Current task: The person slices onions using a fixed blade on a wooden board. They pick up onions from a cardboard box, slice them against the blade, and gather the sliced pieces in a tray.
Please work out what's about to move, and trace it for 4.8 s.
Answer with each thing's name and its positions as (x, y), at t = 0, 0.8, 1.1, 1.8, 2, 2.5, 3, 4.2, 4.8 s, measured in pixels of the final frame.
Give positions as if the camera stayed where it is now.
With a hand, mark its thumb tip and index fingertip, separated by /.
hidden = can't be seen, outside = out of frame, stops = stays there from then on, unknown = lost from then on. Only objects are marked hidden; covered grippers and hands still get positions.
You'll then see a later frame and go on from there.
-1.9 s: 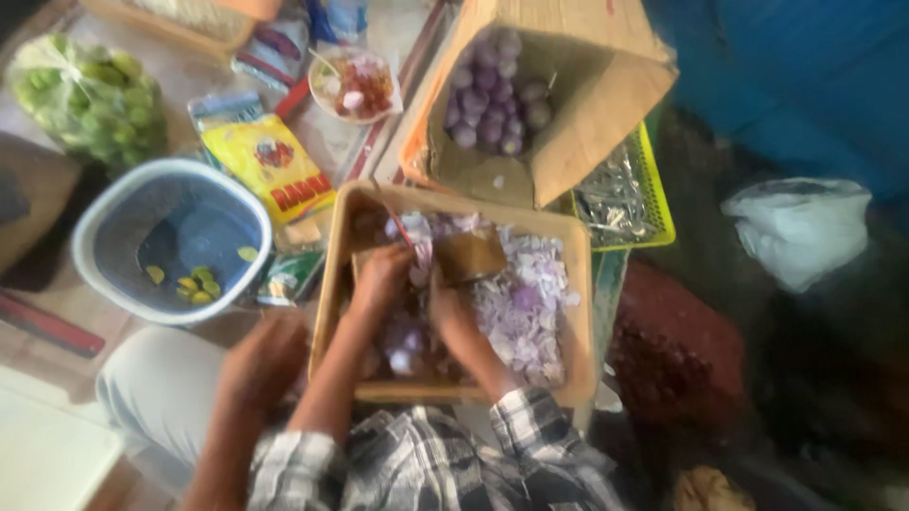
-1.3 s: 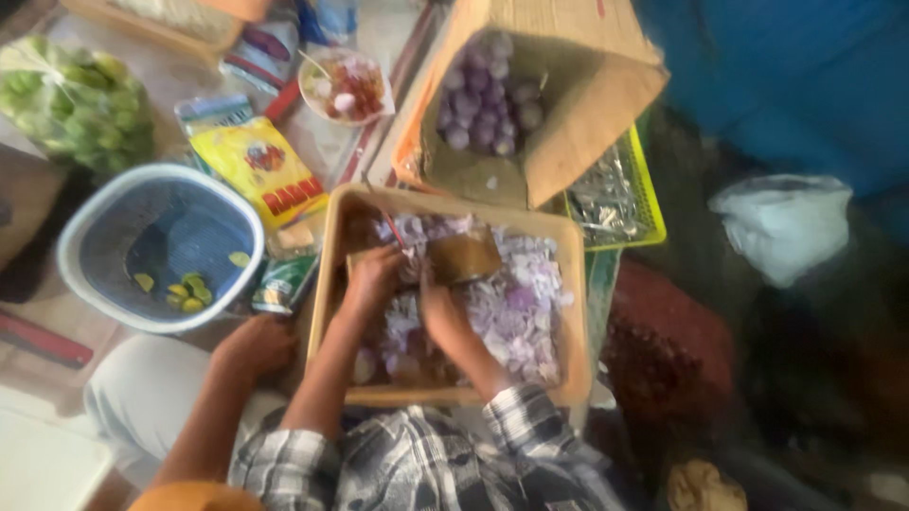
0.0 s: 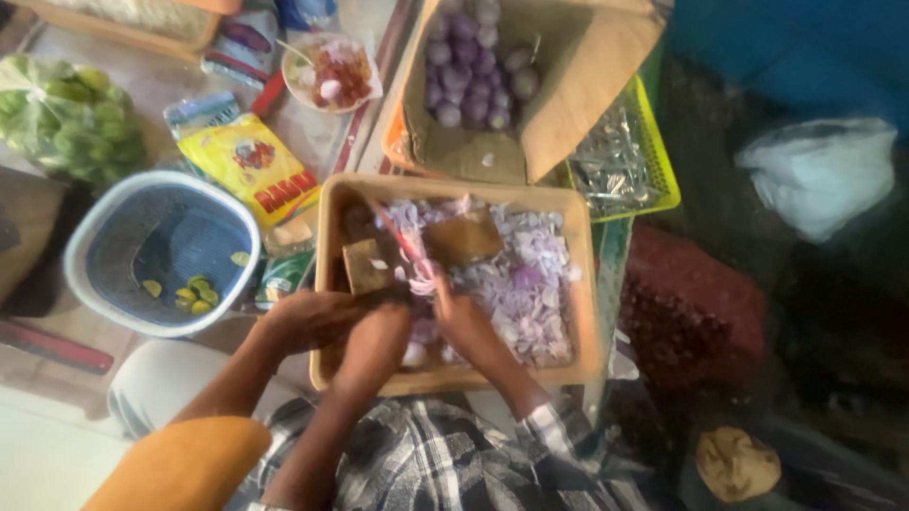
long knife with red blade: (409, 253) (580, 253) (580, 251) (493, 254) (490, 262) (420, 222) (425, 230) (411, 226) (408, 231)
peeled red onion half: (528, 278) (506, 272) (498, 269) (403, 286) (426, 260) (418, 248) (408, 247) (413, 255) (413, 255)
left hand: (396, 325)/(397, 323) (514, 277)/(516, 272) (496, 286)/(499, 258) (380, 297)/(406, 252) (412, 282)/(425, 240) (415, 249)/(414, 246) (402, 249)/(395, 237) (412, 265)/(421, 252) (410, 268)/(417, 248)
right hand: (438, 299)/(441, 264) (576, 316)/(604, 283) (572, 327)/(606, 292) (504, 319)/(529, 283) (499, 318)/(514, 290) (441, 282)/(449, 245) (448, 292)/(452, 256) (434, 276)/(434, 244) (434, 271)/(431, 240)

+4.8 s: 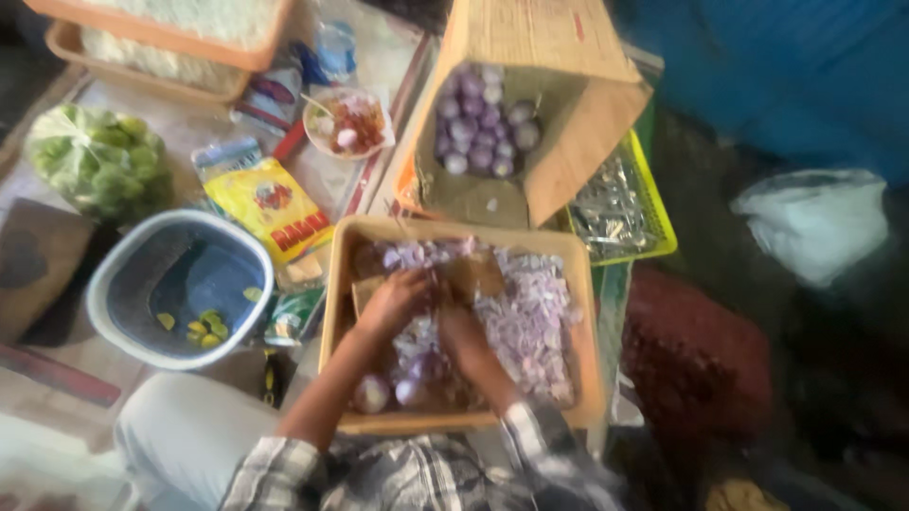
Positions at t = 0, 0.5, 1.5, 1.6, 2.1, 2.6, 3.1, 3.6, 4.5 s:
long knife with red blade: (425, 263) (423, 262) (415, 255) (413, 259) (409, 259) (414, 258) (408, 251) (405, 253) (503, 280)
left hand: (425, 298)/(433, 279) (424, 296)/(430, 281) (422, 301)/(429, 280) (423, 303)/(429, 281) (419, 300)/(423, 279) (417, 299)/(422, 281) (416, 299)/(421, 284) (416, 305)/(422, 291) (413, 362)/(405, 355)
right hand: (448, 303)/(447, 272) (454, 308)/(454, 275) (446, 306)/(444, 273) (445, 303)/(441, 270) (437, 293)/(436, 260) (439, 306)/(440, 276) (440, 307)/(439, 280) (439, 309)/(438, 278) (504, 330)/(512, 316)

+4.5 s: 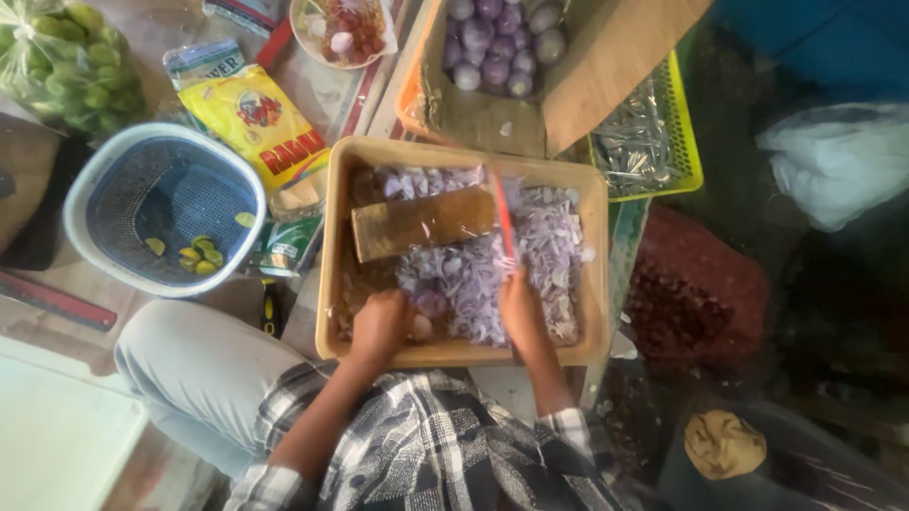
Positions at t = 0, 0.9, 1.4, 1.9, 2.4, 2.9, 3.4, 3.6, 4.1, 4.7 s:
long knife with red blade: (506, 230) (437, 213) (418, 203) (435, 219) (447, 210) (468, 221) (677, 282) (719, 313) (559, 255) (504, 237)
peeled red onion: (428, 302) (432, 234) (433, 230) (424, 233) (435, 272) (451, 282) (455, 274) (454, 279) (439, 327) (439, 327)
left hand: (410, 311)/(402, 304) (432, 247)/(428, 219) (427, 244)/(430, 234) (431, 248)/(413, 217) (408, 240)/(441, 251) (420, 258)/(461, 264) (414, 237)/(459, 257) (417, 243)/(460, 263) (479, 253)/(461, 215) (441, 238)/(438, 212)
right hand: (504, 281)/(513, 267) (468, 282)/(470, 254) (443, 267)/(458, 226) (452, 280)/(459, 273) (462, 293)/(465, 297) (463, 292)/(467, 296) (626, 328)/(631, 337) (649, 355)/(679, 372) (539, 318)/(552, 319) (505, 306)/(515, 295)

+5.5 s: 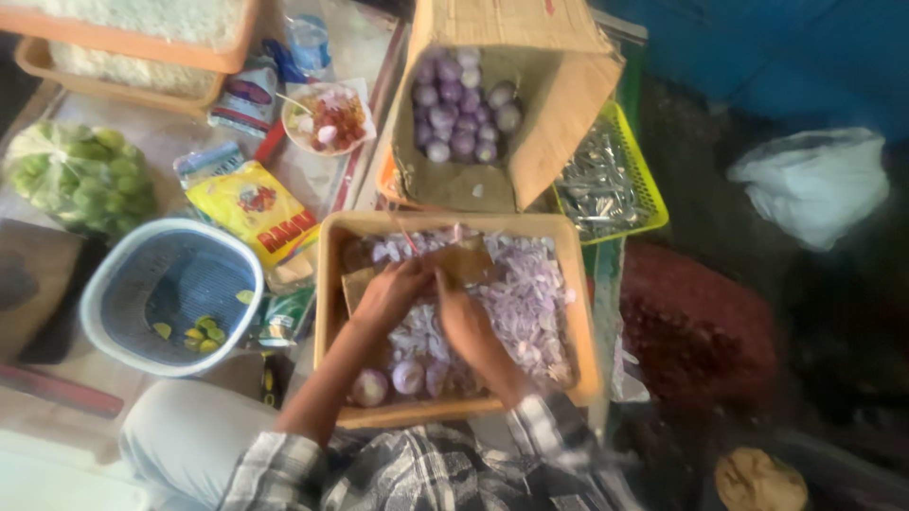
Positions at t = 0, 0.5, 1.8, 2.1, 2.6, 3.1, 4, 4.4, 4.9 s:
long knife with red blade: (419, 258) (417, 259) (405, 258) (403, 261) (400, 257) (397, 258) stops
peeled red onion half: (425, 274) (425, 278) (415, 278) (416, 284) (412, 280) stops
left hand: (423, 287)/(433, 277) (420, 295)/(431, 281) (413, 291)/(421, 279) (411, 297)/(417, 279) (408, 293)/(411, 281) (414, 299)/(413, 285) (415, 304)/(412, 293) (403, 297)/(409, 285) (399, 299)/(406, 287)

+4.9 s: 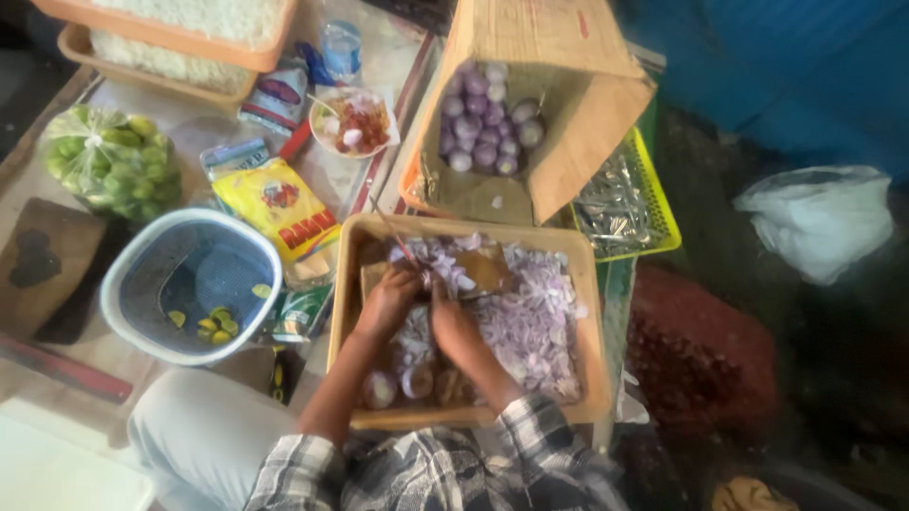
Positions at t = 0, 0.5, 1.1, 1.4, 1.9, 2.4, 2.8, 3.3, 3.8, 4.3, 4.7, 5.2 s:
long knife with red blade: (406, 253) (418, 262) (524, 287) (521, 294) (430, 258) (428, 252) (426, 250) (422, 255) (421, 253) (415, 256) stops
peeled red onion: hidden hidden (433, 361) (442, 347) (418, 272) (427, 281) (426, 277) (426, 285) (427, 285) (425, 287) (425, 283) (421, 281)
left hand: (411, 298)/(418, 287) (407, 302)/(415, 292) (464, 391)/(452, 361) (445, 368)/(451, 353) (413, 285)/(422, 275) (436, 293)/(441, 292) (437, 295)/(445, 282) (429, 299)/(439, 285) (431, 294)/(437, 277) (427, 302)/(434, 285) (426, 306)/(432, 299) (424, 298)/(428, 287)
right hand: (441, 304)/(439, 275) (443, 315)/(443, 281) (525, 339)/(536, 317) (522, 358)/(534, 343) (458, 320)/(462, 282) (451, 304)/(452, 276) (448, 303)/(447, 283) (443, 286)/(444, 276) (448, 298)/(450, 275) (448, 307)/(447, 280) (436, 310)/(445, 283) (438, 291)/(438, 284)

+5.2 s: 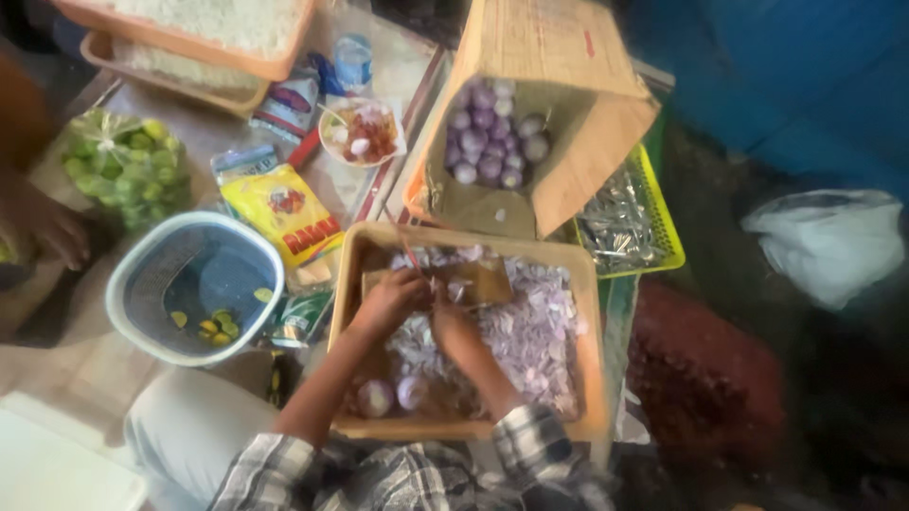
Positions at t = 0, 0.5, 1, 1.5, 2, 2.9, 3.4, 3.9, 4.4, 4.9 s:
left hand: (427, 308)/(431, 297) (422, 309)/(431, 297) (422, 306)/(425, 295) (416, 303)/(419, 286) (407, 300)/(416, 289) (410, 303)/(412, 284) (406, 302)/(412, 290) (411, 301)/(413, 289) (405, 307)/(414, 294) (403, 305)/(417, 290)

